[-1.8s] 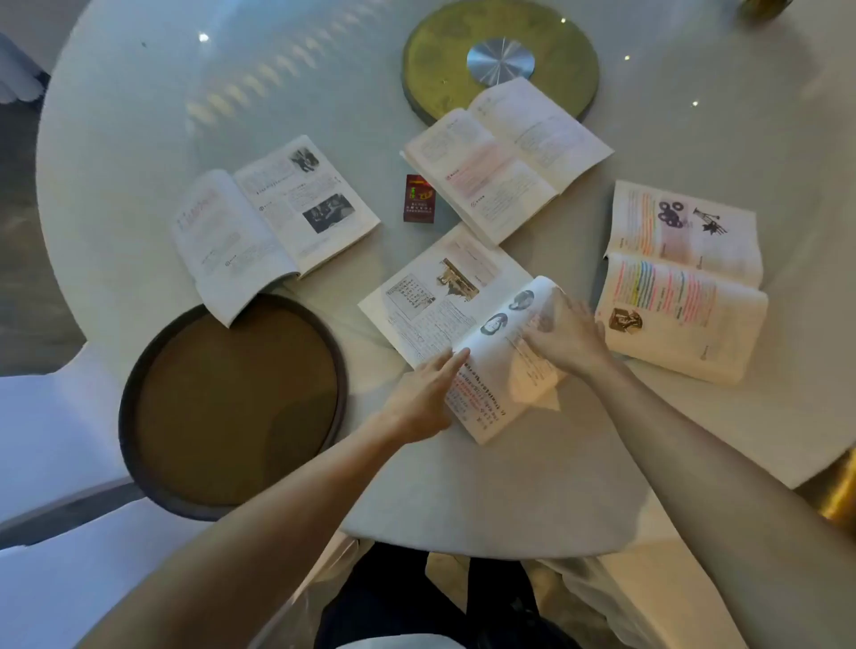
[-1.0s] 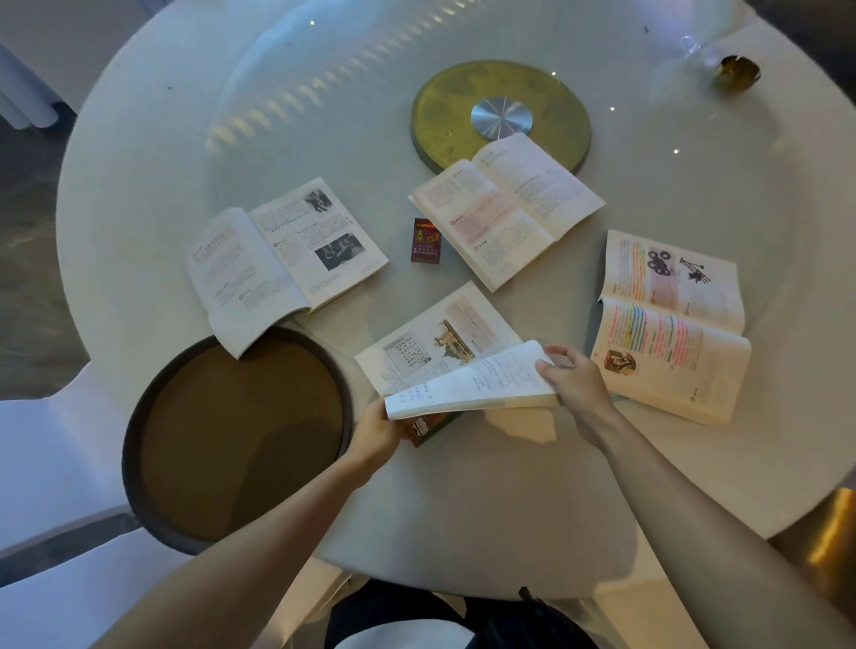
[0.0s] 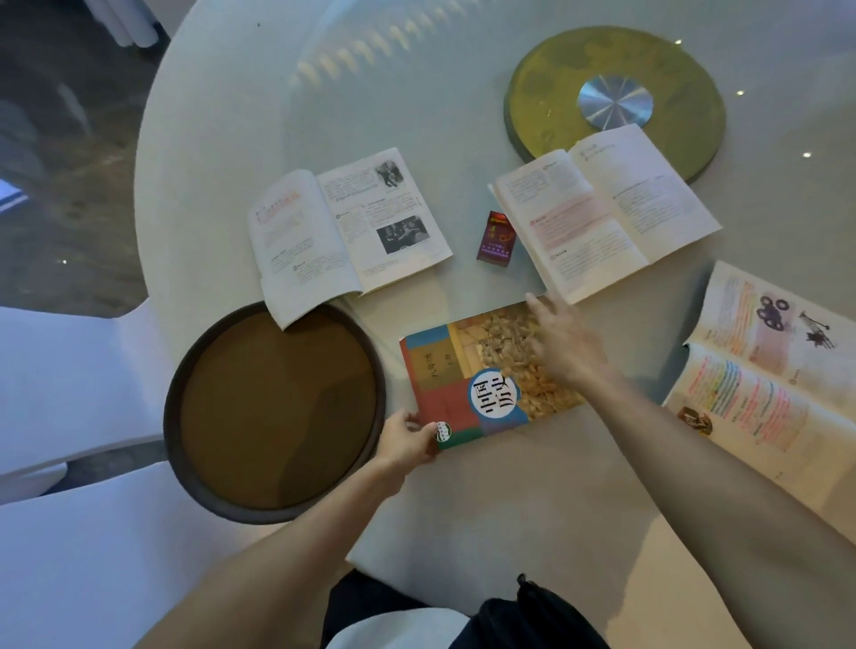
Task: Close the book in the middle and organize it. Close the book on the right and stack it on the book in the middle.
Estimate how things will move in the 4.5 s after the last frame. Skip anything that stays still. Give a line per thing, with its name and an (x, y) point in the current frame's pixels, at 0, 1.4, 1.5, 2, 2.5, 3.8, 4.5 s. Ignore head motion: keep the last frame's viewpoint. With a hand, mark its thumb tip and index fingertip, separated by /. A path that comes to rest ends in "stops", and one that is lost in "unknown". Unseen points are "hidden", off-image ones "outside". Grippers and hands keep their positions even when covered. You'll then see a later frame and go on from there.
Chinese history book with yellow illustrated cover: (492, 375) (513, 400) (516, 401) (525, 388) stops
Chinese history book with horse chariot cover: (769, 381) (769, 381) (769, 381) (769, 381) (759, 394) (692, 389) (689, 413)
left hand: (434, 424)/(425, 426) (482, 391)/(470, 354) (503, 387)/(493, 356) (679, 407)/(652, 381) (692, 399)/(679, 404) (669, 417)/(664, 426) (665, 405)/(655, 401)
right hand: (533, 338)/(535, 294) (562, 446)/(569, 446) (577, 446)/(584, 444) (815, 461)/(823, 464) (838, 480)/(829, 478) (779, 377)/(793, 360) (746, 461)/(756, 463)

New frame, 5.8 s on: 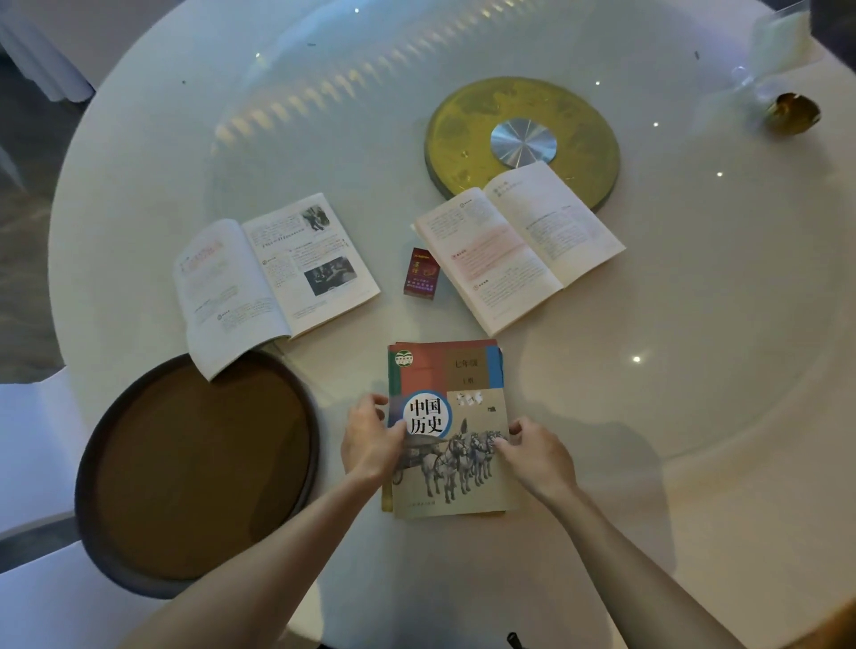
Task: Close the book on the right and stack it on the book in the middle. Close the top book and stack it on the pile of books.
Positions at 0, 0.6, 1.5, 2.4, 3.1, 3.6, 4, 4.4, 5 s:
Chinese history book with horse chariot cover: (448, 428) (445, 457) (445, 457) (445, 457) (445, 457) hidden hidden hidden hidden
world history book with pink, blue and beige cover: (518, 246) (518, 246) (510, 244) (520, 287) (449, 411) (451, 434) (452, 431) (467, 402) (476, 389)
left hand: (410, 418)/(389, 404) (481, 282)/(468, 293) (478, 264)/(470, 256) (494, 288)/(509, 278) (401, 425)/(386, 420) (389, 455)/(402, 448) (399, 443)/(407, 442) (425, 410)/(431, 399) (437, 393)/(444, 388)
right hand: (498, 436)/(508, 440) (592, 256)/(599, 255) (580, 231)/(573, 238) (548, 268)/(529, 261) (501, 430)/(487, 423) (502, 457)/(502, 456) (501, 460)/(505, 474) (513, 423)/(508, 419) (519, 409)/(519, 420)

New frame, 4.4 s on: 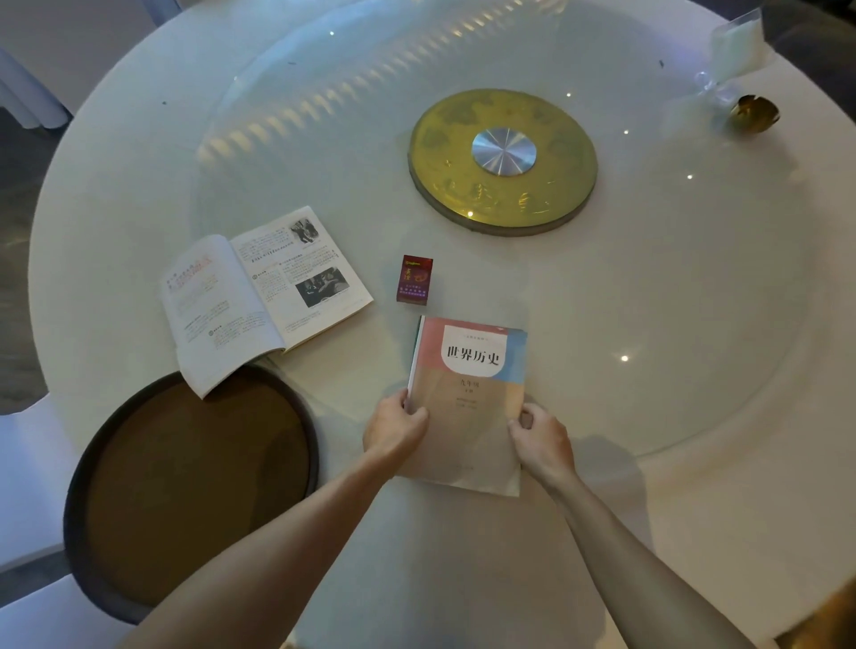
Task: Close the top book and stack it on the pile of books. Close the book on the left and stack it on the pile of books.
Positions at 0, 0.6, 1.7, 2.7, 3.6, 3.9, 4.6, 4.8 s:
world history book with pink, blue and beige cover: (464, 405) (473, 392) (487, 381) (487, 381) (487, 381) (487, 381) hidden hidden
world history book with warship cover: (261, 294) (261, 294) (261, 297) (295, 292) (436, 306) (473, 375) (477, 387) (480, 387)
left hand: (424, 414)/(429, 403) (435, 397)/(442, 391) (199, 331)/(191, 344) (262, 306)/(254, 309) (390, 311)/(388, 308) (429, 377)/(425, 374) (428, 403)/(435, 399) (432, 399)/(435, 394)
right hand: (512, 422)/(507, 419) (516, 408)/(517, 419) (326, 301)/(359, 293) (341, 307)/(347, 314) (481, 327)/(479, 327) (518, 386)/(518, 391) (531, 403)/(524, 410) (526, 403)/(523, 406)

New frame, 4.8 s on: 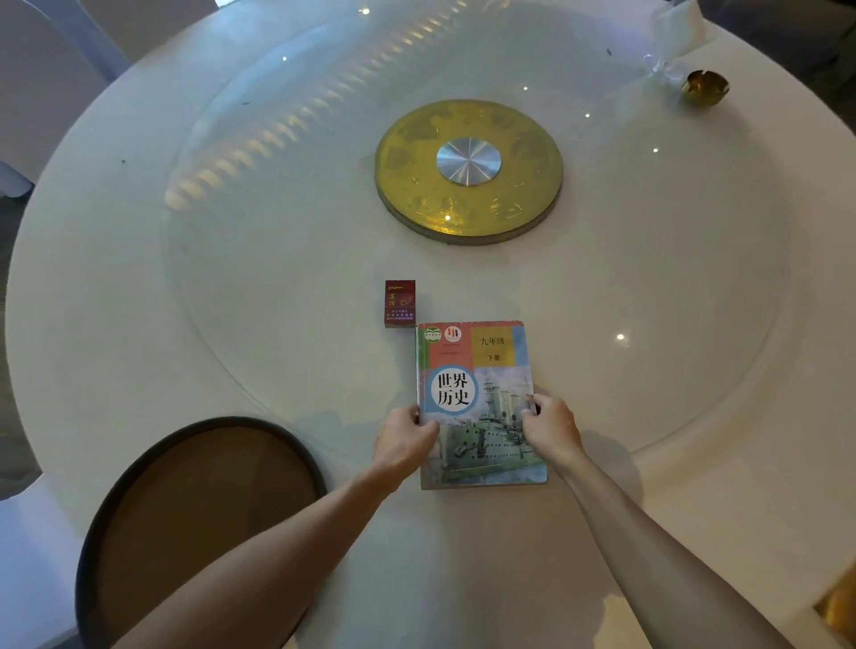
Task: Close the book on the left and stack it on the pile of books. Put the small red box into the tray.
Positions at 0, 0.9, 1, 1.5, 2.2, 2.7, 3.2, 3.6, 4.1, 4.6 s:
world history book with warship cover: (479, 403) (479, 404) (479, 401) (479, 399) (478, 399) (478, 399) (486, 377) (468, 369) stops
small red box: (400, 302) (400, 302) (400, 302) (400, 302) (400, 302) (400, 302) (400, 302) (400, 302) (395, 311) (280, 399)
left hand: (433, 424)/(435, 418) (475, 327)/(470, 330) (474, 325)/(473, 328) (456, 323)/(443, 301) (433, 394)/(439, 394) (434, 392)/(437, 399) (446, 360)/(443, 376) (392, 295)/(377, 295) (380, 311)/(379, 313) (265, 407)/(253, 408)
right hand: (527, 411)/(525, 415) (483, 487)/(484, 478) (480, 481)/(484, 471) (541, 477)/(540, 474) (531, 404)/(532, 406) (527, 397)/(522, 410) (536, 382)/(541, 381) (447, 283)/(445, 279) (400, 302)/(396, 304) (287, 384)/(275, 372)

